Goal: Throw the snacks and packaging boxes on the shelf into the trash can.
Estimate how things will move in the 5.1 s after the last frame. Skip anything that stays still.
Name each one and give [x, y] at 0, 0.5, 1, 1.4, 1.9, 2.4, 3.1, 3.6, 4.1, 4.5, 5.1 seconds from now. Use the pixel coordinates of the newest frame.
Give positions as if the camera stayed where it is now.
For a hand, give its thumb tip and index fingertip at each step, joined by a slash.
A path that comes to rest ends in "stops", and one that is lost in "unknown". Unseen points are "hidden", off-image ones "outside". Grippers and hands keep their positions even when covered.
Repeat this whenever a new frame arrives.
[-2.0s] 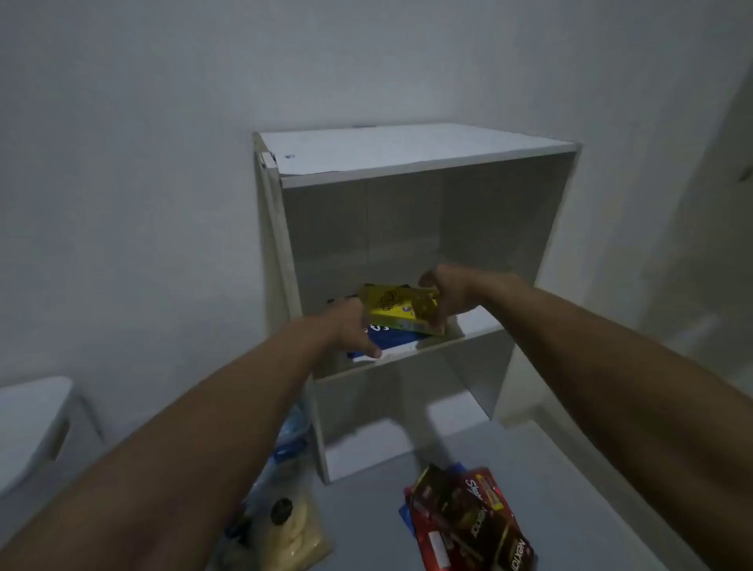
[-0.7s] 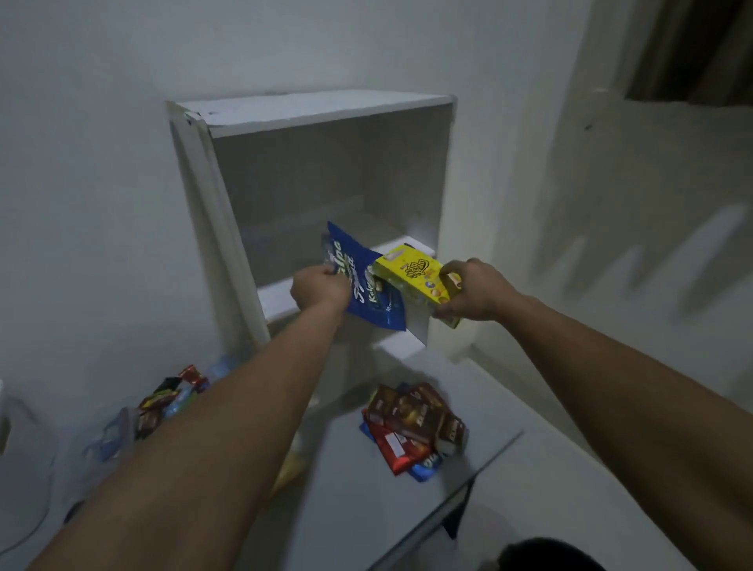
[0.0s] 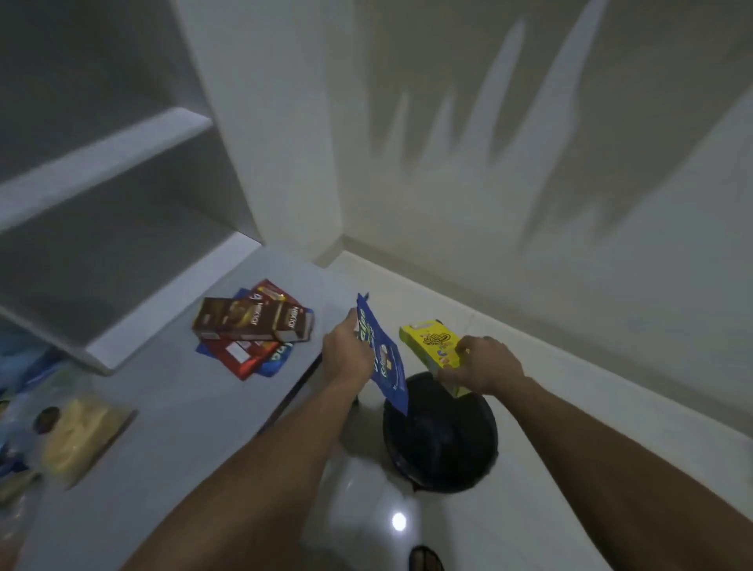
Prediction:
yellow snack box: [434, 350] [459, 420] [420, 436] stops
blue snack pouch: [382, 354] [411, 416] [429, 445] [429, 445] [429, 445] [429, 445] [429, 445] [429, 445] [429, 445] hidden hidden
brown Nextar box: [252, 319] [252, 319] [252, 319] [252, 319] [250, 317] [242, 320] [253, 301] [320, 266] [450, 335] [464, 403] [445, 432]
red and blue snack pouches: [247, 350] [247, 350] [247, 350] [247, 350] [247, 350] [251, 353] [249, 345] [282, 310] [404, 355] [428, 413] [427, 426]
left hand: [361, 339]/[366, 321] [407, 397]/[411, 397] [419, 397]/[395, 383] [391, 336]/[366, 328] [234, 338]/[226, 339] [213, 342]/[192, 346] [242, 337]/[203, 336] [270, 314]/[252, 299] [395, 355]/[387, 340] [418, 409]/[413, 401] [415, 396]/[393, 386]
right hand: [434, 374]/[457, 356] [455, 425]/[481, 419] [459, 393]/[477, 402] [413, 321]/[430, 317] [281, 330]/[290, 301] [252, 337]/[259, 300] [261, 320]/[276, 295] [323, 292]/[343, 278] [446, 353]/[470, 351] [455, 417]/[480, 418] [451, 397]/[466, 402]

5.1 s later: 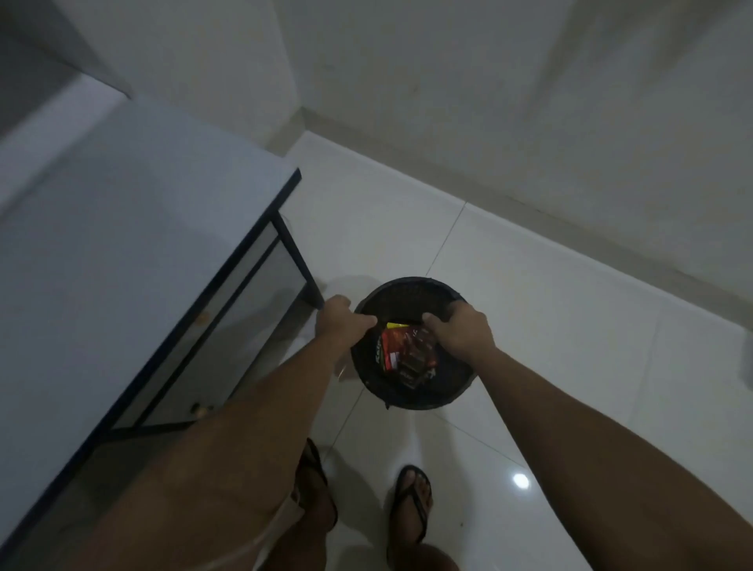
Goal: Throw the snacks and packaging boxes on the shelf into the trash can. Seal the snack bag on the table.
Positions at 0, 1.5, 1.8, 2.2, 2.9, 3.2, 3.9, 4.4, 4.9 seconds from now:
left hand: [376, 316]/[348, 302] outside outside outside outside unknown
right hand: [425, 314]/[445, 318] outside outside outside outside outside unknown

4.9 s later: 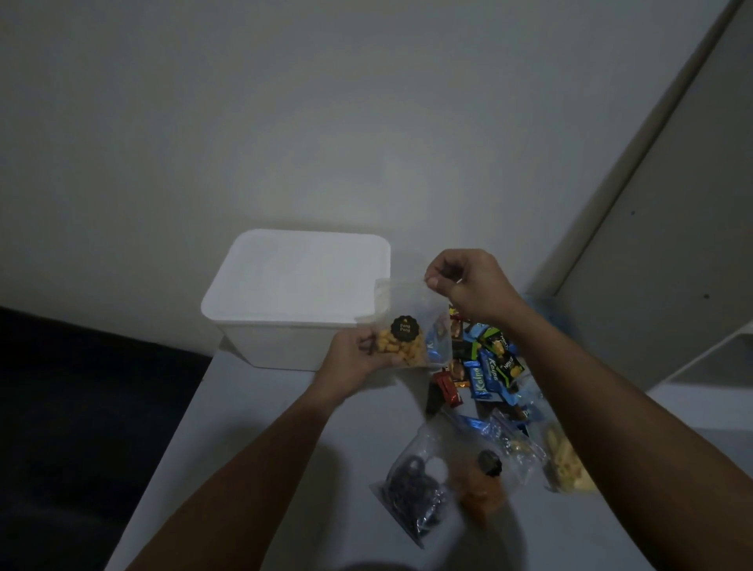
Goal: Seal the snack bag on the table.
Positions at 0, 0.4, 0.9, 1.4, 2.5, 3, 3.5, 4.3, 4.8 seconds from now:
clear zip bag of golden snacks: [405, 330] [411, 322] [406, 310] [419, 321] [429, 313] [433, 316] [431, 311] [432, 304] [444, 316]
left hand: [399, 365]/[396, 341] [409, 359]/[407, 331] [400, 295]/[392, 277] [404, 281]/[401, 275] [411, 264]/[413, 260] [422, 265]/[422, 262] [431, 266]/[426, 264] [413, 267]/[409, 257] [425, 273]/[413, 297]
right hand: [429, 279]/[427, 282] [431, 264]/[428, 269] [426, 261]/[424, 265] [435, 267]/[433, 269] [437, 260]/[438, 261] [439, 264]/[437, 267] [443, 263]/[441, 261] [458, 268]/[457, 265] [460, 286]/[461, 283]

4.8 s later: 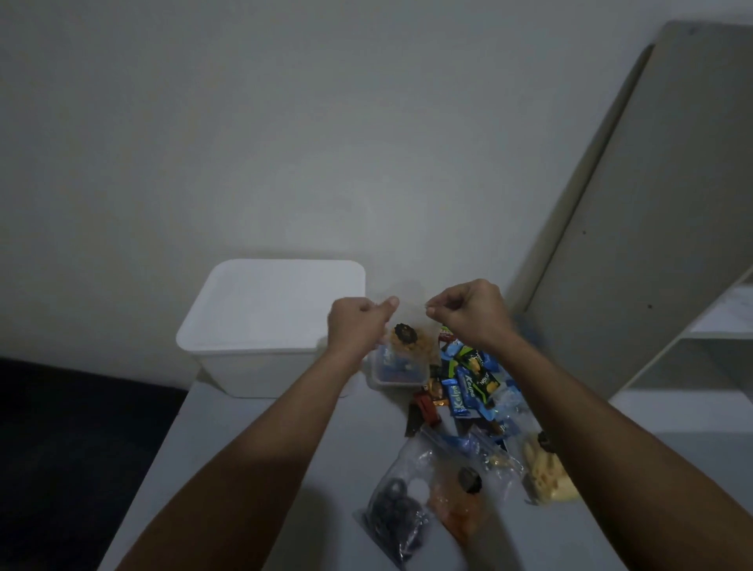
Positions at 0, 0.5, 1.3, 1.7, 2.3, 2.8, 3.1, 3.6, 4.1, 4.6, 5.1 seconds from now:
clear zip bag of golden snacks: [408, 336] [400, 360] [393, 379] [360, 403] [351, 392] [355, 398] stops
clear zip bag of dark snacks: [400, 506] [400, 506] [400, 506] [400, 506] [400, 506] [400, 506] [394, 517] [383, 466] [388, 409] [384, 409] [383, 398]
left hand: [394, 296]/[384, 319] [399, 317]/[398, 320] [366, 365]/[368, 350] [341, 390]/[345, 388] [331, 388]/[330, 384] [403, 468]/[394, 479] [415, 464]/[411, 473] [384, 411]/[391, 426] [356, 386]/[358, 370] [366, 369]/[368, 366] [376, 359]/[378, 358]
right hand: [428, 307]/[429, 304] [421, 334]/[420, 325] [407, 344]/[403, 352] [379, 363]/[371, 368] [387, 366]/[373, 346] [439, 444]/[447, 446] [443, 448]/[431, 448] [408, 430]/[392, 423] [397, 380]/[393, 365] [400, 369]/[392, 340] [391, 365]/[391, 327]

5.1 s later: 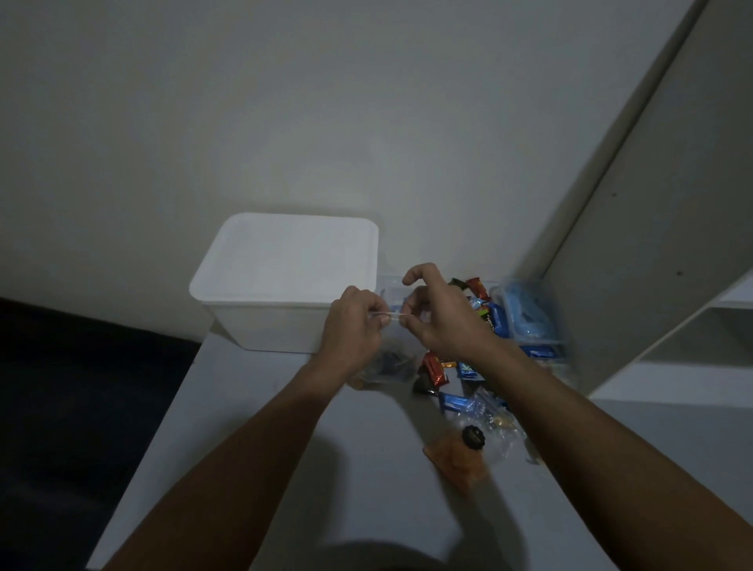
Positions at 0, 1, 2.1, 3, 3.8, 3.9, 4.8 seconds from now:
clear zip bag of dark snacks: [392, 352] [391, 347] [403, 349] [381, 363] stops
clear zip bag of orange snacks: [465, 451] [465, 451] [465, 451] [465, 451] [465, 451] [463, 449] [453, 421]
left hand: [387, 315]/[388, 314] [388, 310]/[385, 308] [396, 318]/[396, 321] [364, 352]/[364, 351] [423, 384]/[416, 385] [438, 414]/[432, 417] [442, 400]/[442, 408]
right hand: [401, 321]/[403, 283] [416, 316]/[416, 276] [433, 326]/[440, 302] [401, 325]/[401, 312] [472, 393]/[481, 394] [483, 399]/[492, 399] [456, 417]/[446, 406]

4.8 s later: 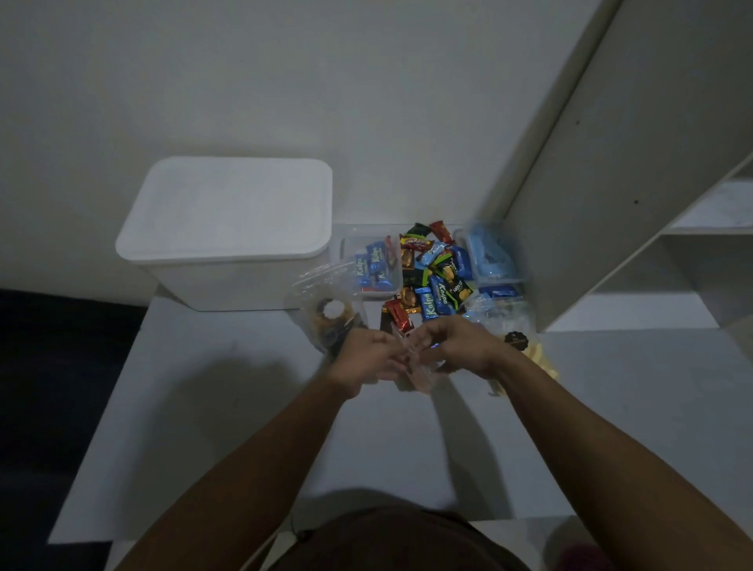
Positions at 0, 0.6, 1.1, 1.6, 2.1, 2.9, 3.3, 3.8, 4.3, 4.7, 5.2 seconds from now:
clear zip bag of orange snacks: [415, 365] [403, 359] [402, 332] [399, 300] [399, 299] [393, 292] [391, 290] [394, 288] [393, 283] [397, 280] [381, 320]
left hand: [405, 345]/[406, 353] [391, 336]/[394, 344] [387, 292]/[392, 290] [394, 273]/[396, 268] [391, 272]/[392, 267] [399, 266]/[397, 256] [384, 258]/[381, 251] [381, 246]/[370, 239] [390, 255]/[394, 260] [384, 266]/[392, 271] [366, 298]/[366, 301]
right hand: [420, 361]/[410, 351] [427, 323]/[420, 321] [416, 293]/[413, 287] [413, 275]/[408, 239] [405, 273]/[411, 233] [420, 266]/[427, 249] [440, 267]/[444, 248] [434, 260]/[458, 239] [417, 271]/[437, 254] [415, 267]/[424, 245] [405, 279]/[409, 265]

